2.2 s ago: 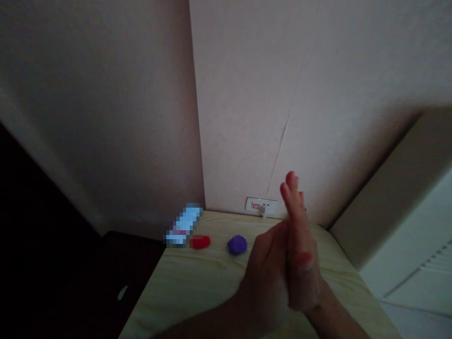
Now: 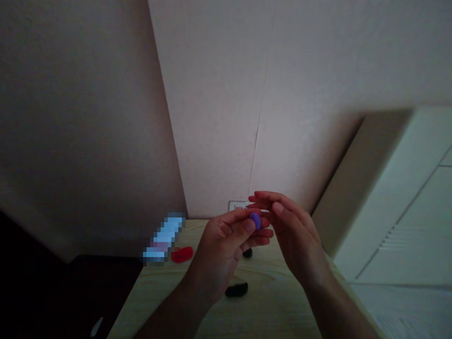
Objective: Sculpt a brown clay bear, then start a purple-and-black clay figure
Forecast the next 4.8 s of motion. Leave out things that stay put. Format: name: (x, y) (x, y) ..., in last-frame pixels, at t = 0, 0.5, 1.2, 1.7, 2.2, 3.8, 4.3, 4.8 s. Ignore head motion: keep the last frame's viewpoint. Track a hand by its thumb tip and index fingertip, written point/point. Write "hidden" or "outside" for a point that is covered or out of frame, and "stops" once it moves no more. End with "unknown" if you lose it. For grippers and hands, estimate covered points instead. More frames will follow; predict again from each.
left hand: (262, 216)/(265, 212) (262, 222)/(251, 207) (250, 213)/(255, 212) (258, 229)/(255, 219) (236, 204)/(242, 200) (202, 191)/(222, 178) (255, 217)/(256, 194) (268, 229)/(266, 205)
right hand: (274, 202)/(258, 194) (254, 224)/(248, 206) (252, 226)/(252, 212) (253, 225)/(248, 215) (242, 230)/(248, 217) (210, 285)/(225, 219) (275, 198)/(255, 178) (292, 189)/(269, 170)

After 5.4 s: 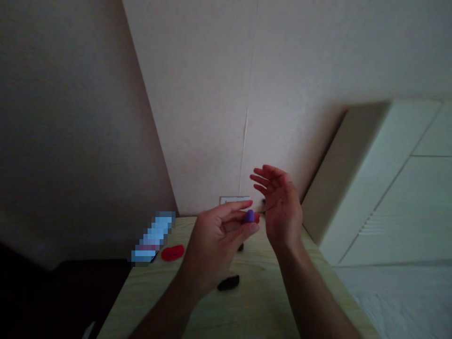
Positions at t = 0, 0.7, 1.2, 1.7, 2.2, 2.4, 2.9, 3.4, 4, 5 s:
small purple clay piece: (249, 217) (236, 209) (238, 214) (235, 205) (227, 204) (224, 202) (226, 205) (224, 206) (228, 206) (223, 206)
left hand: (264, 224)/(257, 205) (241, 220)/(240, 202) (244, 230)/(247, 208) (232, 213)/(241, 207) (230, 206)/(232, 202) (227, 204)/(231, 202) (226, 206)/(229, 202) (228, 207)/(235, 204) (228, 207)/(235, 200) (226, 200)/(231, 202)
right hand: (287, 171)/(264, 168) (237, 193)/(238, 195) (239, 194)/(238, 202) (241, 195)/(235, 198) (229, 211)/(232, 193) (228, 211)/(228, 194) (227, 221)/(231, 196) (230, 212)/(229, 200) (229, 217)/(229, 202) (231, 210)/(229, 195)

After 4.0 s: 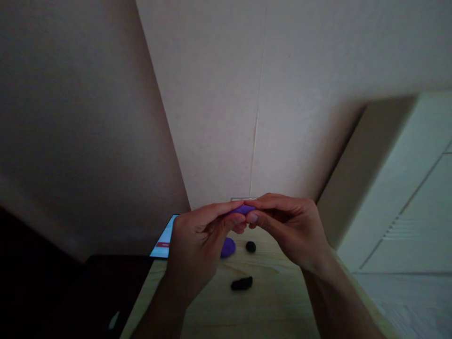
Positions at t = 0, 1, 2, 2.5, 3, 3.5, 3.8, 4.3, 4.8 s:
left hand: (242, 210)/(249, 204) (240, 204)/(244, 206) (244, 207)/(244, 205) (248, 212)/(246, 207) (242, 208)/(246, 202) (246, 209)/(244, 207) (247, 212)/(244, 205) (247, 210)/(244, 201) (242, 203)/(243, 194)
right hand: (244, 220)/(243, 207) (245, 214)/(243, 199) (246, 213)/(242, 204) (249, 207)/(248, 198) (245, 217)/(243, 199) (245, 220)/(244, 198) (245, 218)/(244, 204) (251, 211)/(252, 204) (248, 213)/(249, 202)

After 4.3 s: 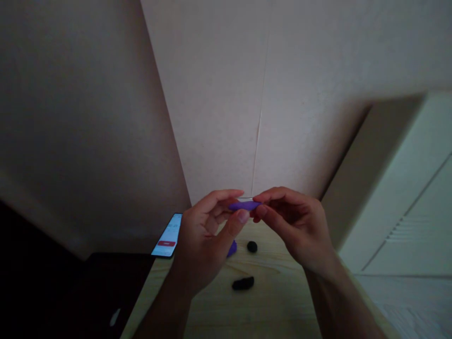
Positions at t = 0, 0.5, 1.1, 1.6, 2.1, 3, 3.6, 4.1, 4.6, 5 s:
small purple clay piece: (245, 205) (252, 205) (249, 206) (247, 206) (244, 209) (241, 211) (245, 218) (245, 223) (246, 222) (238, 212)
left hand: (250, 209)/(247, 199) (246, 202)/(247, 193) (253, 209)/(250, 203) (251, 207)/(263, 207) (249, 208)/(260, 212) (249, 209)/(255, 212) (254, 215)/(262, 216) (258, 218)/(267, 222) (262, 223)/(264, 223) (257, 218)/(254, 210)
right hand: (254, 210)/(256, 203) (252, 212)/(253, 201) (248, 215)/(254, 203) (252, 215)/(249, 202) (250, 220)/(245, 210) (252, 219)/(254, 209) (259, 214)/(254, 207) (257, 216)/(247, 207) (255, 210)/(245, 206) (252, 206)/(248, 203)

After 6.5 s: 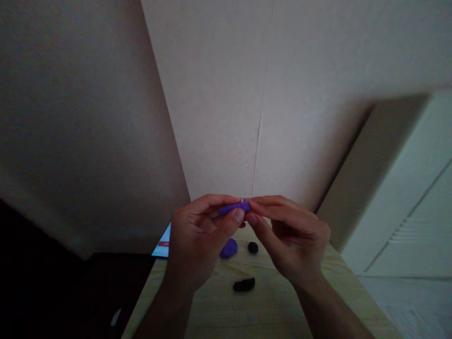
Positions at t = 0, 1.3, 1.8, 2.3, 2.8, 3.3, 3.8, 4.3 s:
small purple clay piece: (234, 208) (243, 210) (246, 210) (249, 210) (248, 208) (214, 196) (212, 233) (213, 249)
large purple clay lump: (228, 249) (228, 249) (228, 249) (228, 249) (228, 249) (228, 249) (228, 249) (211, 275)
left hand: (244, 208)/(243, 202) (247, 212)/(251, 210) (247, 213)/(252, 209) (247, 213)/(250, 208) (244, 209)/(241, 193) (213, 190)/(218, 190) (223, 238)/(217, 237) (232, 250)/(216, 249)
right hand: (247, 220)/(247, 209) (249, 218)/(249, 204) (248, 220)/(248, 203) (250, 222)/(250, 207) (248, 220)/(252, 204) (237, 202)/(235, 196) (226, 242)/(226, 232) (229, 252)/(230, 248)

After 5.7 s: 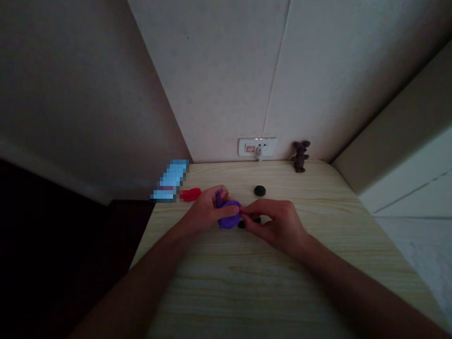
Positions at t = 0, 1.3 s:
large purple clay lump: (230, 215) (229, 204)
left hand: (242, 208)/(222, 201) (228, 192)/(229, 193)
right hand: (244, 217)/(237, 216) (244, 202)/(245, 200)

